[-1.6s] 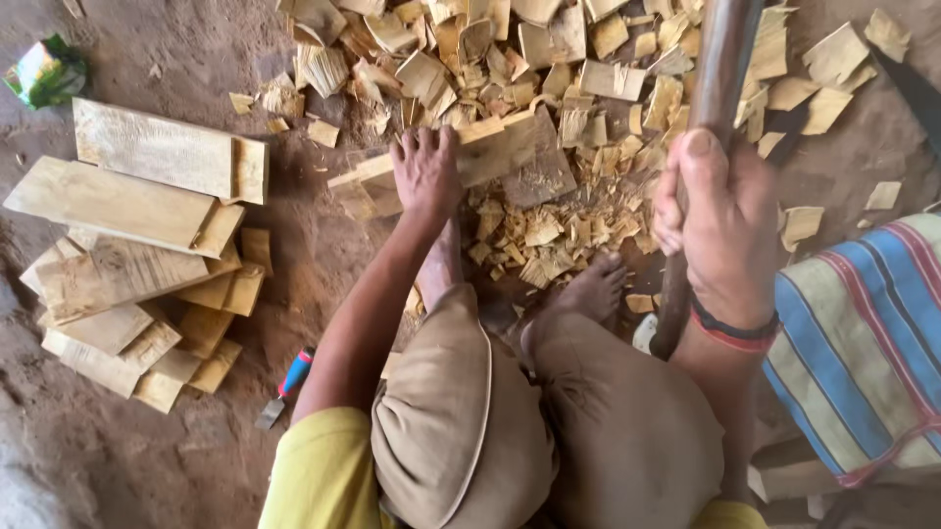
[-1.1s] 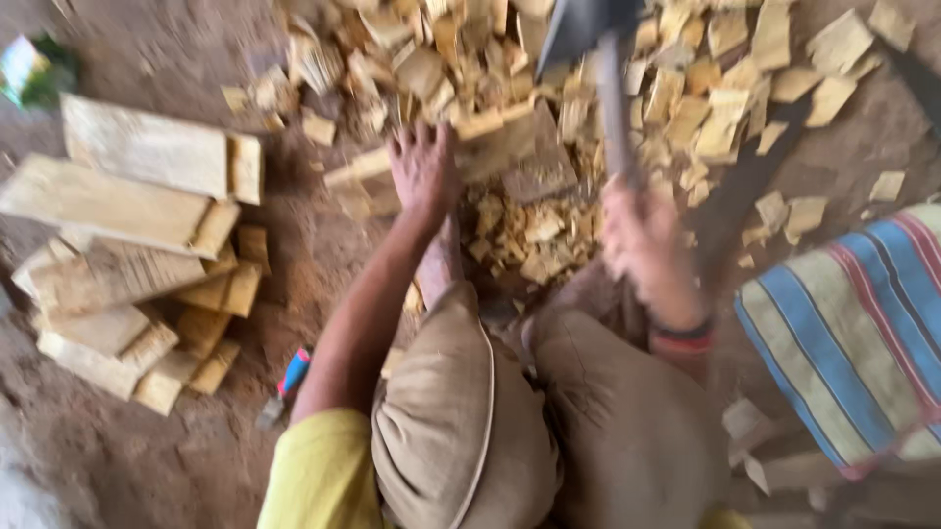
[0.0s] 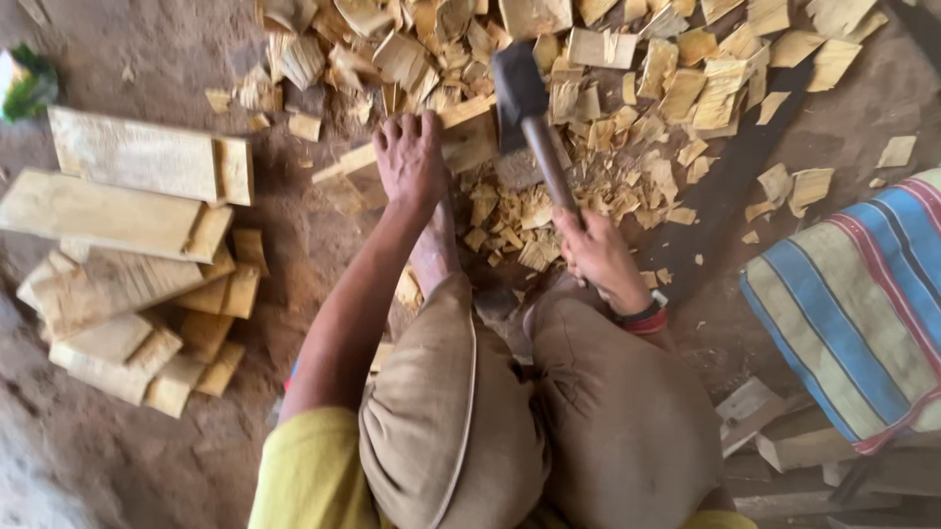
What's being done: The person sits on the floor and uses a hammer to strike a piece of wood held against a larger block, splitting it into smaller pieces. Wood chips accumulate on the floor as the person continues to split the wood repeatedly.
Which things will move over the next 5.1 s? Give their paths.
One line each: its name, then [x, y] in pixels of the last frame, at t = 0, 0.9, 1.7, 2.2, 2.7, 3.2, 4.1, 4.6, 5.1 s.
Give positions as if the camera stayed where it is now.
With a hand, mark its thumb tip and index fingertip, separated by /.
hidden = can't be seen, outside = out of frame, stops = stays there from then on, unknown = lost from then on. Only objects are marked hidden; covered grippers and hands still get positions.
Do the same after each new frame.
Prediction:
wooden-handled adze hammer: [547, 162] [691, 82] [617, 102] [706, 85] [627, 100] [527, 165] [653, 106] [601, 107] [555, 138]
left hand: [423, 167]/[425, 114] [420, 167]/[427, 122] [425, 172]/[418, 117] [415, 161]/[421, 113] [442, 161]/[426, 113] [425, 158]/[422, 105] [431, 160]/[426, 113] [420, 160]/[428, 105] [412, 156]/[423, 103]
right hand: [550, 212]/[546, 226] [671, 133]/[652, 158] [614, 160]/[599, 183] [690, 135]/[662, 168] [627, 170]/[617, 191] [540, 213]/[543, 235] [644, 159]/[632, 181] [600, 180]/[595, 200] [563, 198]/[560, 223]

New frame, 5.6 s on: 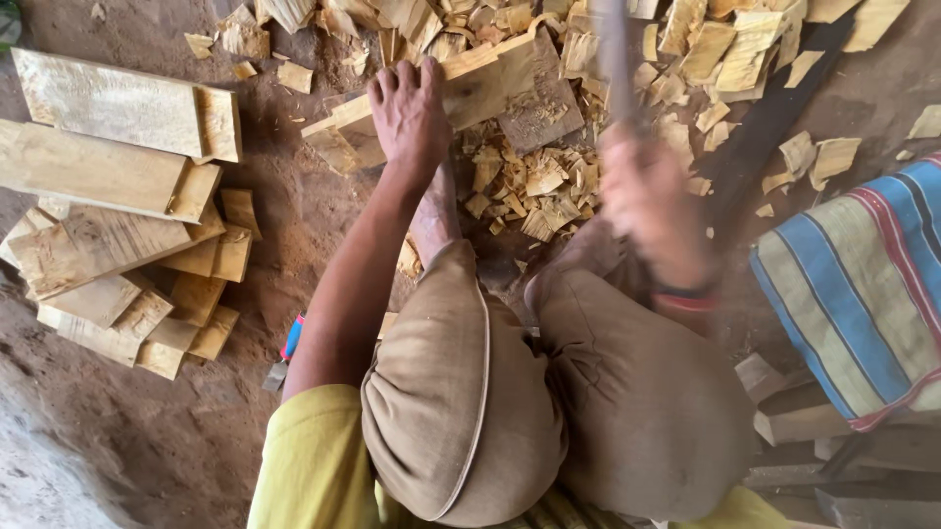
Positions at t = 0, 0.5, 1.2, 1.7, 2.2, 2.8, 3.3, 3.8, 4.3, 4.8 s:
wooden-handled adze hammer: [619, 66] [708, 62] [583, 116] [574, 117] [569, 118] [562, 116] [560, 122] [563, 126] outside [624, 17]
notched wooden plank: [422, 101] [422, 99] [416, 92] [417, 92] [416, 91] [422, 134] [407, 82] [414, 100] stops
left hand: [415, 114]/[424, 61] [414, 116]/[428, 67] [442, 114]/[412, 24] [453, 117]/[513, 59] [456, 108]/[433, 33] [440, 130]/[458, 95] [454, 128]/[438, 44] [431, 130]/[430, 63] [443, 117]/[436, 69] [428, 113]/[437, 62]
right hand: [618, 141]/[605, 166] [682, 119]/[664, 152] [588, 175]/[584, 194] [582, 175]/[579, 197] [577, 177]/[575, 197] [571, 174]/[571, 199] [568, 179]/[566, 201] [569, 184]/[565, 203] [677, 121]/[653, 148] [638, 125]/[625, 146]

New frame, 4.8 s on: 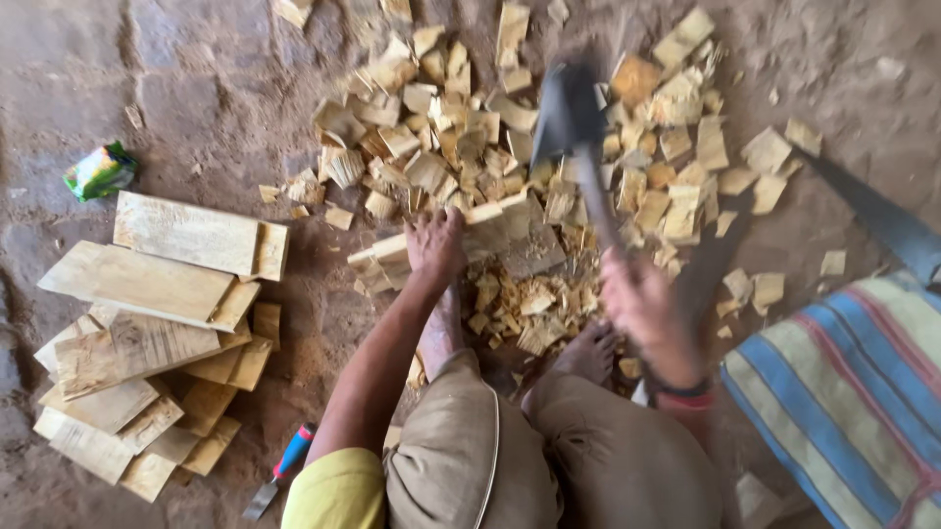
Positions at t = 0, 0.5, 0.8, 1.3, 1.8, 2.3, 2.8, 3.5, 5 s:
wooden-handled adze hammer: [594, 194] [561, 206] [772, 162] [587, 194] [542, 252] [697, 189] [705, 180] [673, 174] [726, 182]
right hand: [612, 264]/[605, 280] [570, 268]/[564, 285] [736, 225]/[707, 252] [595, 263]/[587, 272] [551, 291]/[554, 319] [663, 251]/[649, 281] [688, 236]/[669, 262] [659, 227]/[651, 251] [705, 240]/[688, 266]

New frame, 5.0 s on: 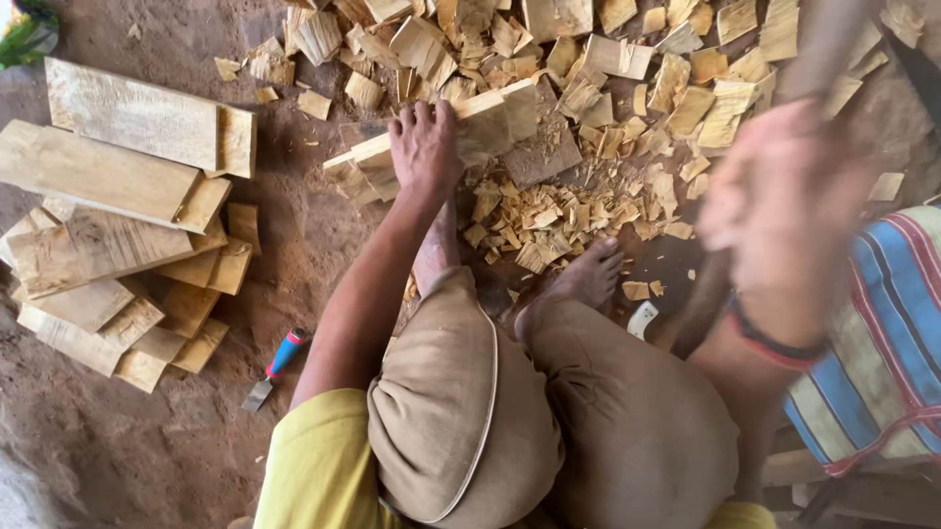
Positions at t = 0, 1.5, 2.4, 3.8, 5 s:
wooden-handled adze hammer: [818, 66] [814, 86] [570, 119] [569, 128] [787, 104]
right hand: [767, 148]/[735, 182] [777, 138]/[735, 175] [576, 175]/[565, 200] [582, 184]/[577, 215] [751, 155]/[715, 194]

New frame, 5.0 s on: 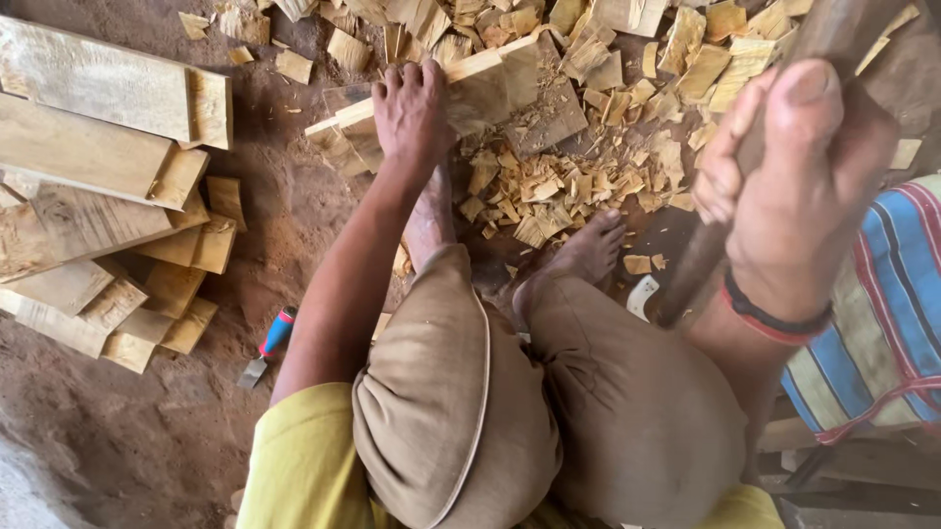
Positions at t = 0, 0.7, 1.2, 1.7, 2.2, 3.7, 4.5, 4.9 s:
wooden-handled adze hammer: [831, 44] [855, 61] [707, 55] [573, 94] [672, 77] [561, 123] [583, 104] [581, 99]
left hand: [427, 126]/[426, 56] [427, 133]/[425, 61] [438, 140]/[431, 73] [430, 127]/[428, 66] [427, 137]/[427, 68] [436, 137]/[431, 75] [439, 126]/[430, 61] [430, 135]/[424, 72]
right hand: [783, 107]/[737, 153] [830, 101]/[774, 143] [700, 104]/[673, 136] [576, 163]/[569, 189] [653, 143]/[627, 171] [565, 180]/[561, 203] [590, 184]/[582, 203] [580, 160]/[575, 193]

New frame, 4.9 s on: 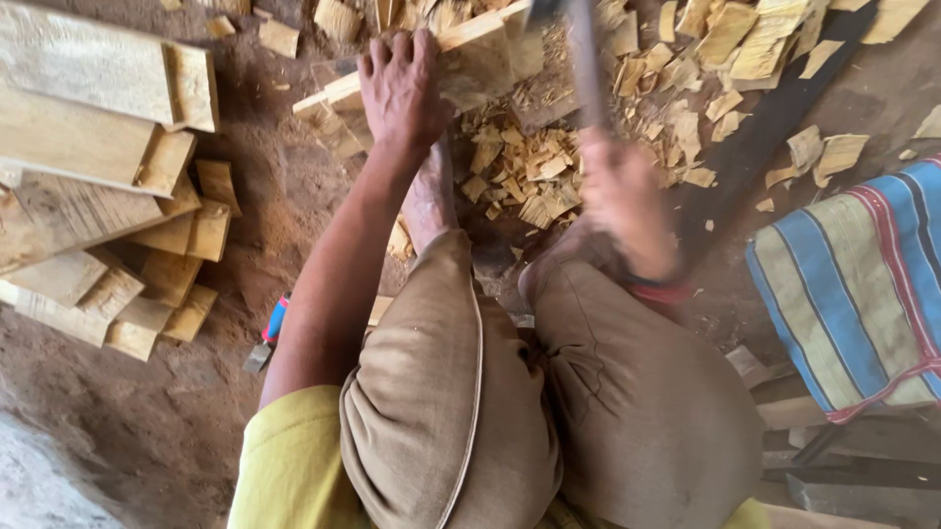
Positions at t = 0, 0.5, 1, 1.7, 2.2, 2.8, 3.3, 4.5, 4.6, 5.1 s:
wooden-handled adze hammer: [587, 62] [724, 40] [669, 45] [709, 32] [615, 38] [590, 80] [592, 98] stops
notched wooden plank: [416, 76] [417, 78] [417, 75] [419, 76] [417, 72] [420, 72] [408, 53] [429, 86] [429, 83] [425, 77]
left hand: [427, 106]/[417, 37] [425, 107]/[413, 28] [421, 107]/[418, 32] [416, 104]/[419, 39] [423, 102]/[420, 38] [439, 104]/[417, 18] [431, 86]/[414, 28] [440, 97]/[442, 72] [447, 97]/[439, 83] [438, 106]/[431, 57]
right hand: [586, 130]/[580, 167] [704, 86]/[667, 127] [669, 114]/[644, 149] [700, 85]/[667, 127] [615, 130]/[604, 161] [588, 159]/[586, 185] [589, 166]/[589, 195] [586, 166]/[579, 191] [584, 166]/[578, 193] [594, 157]/[584, 178]

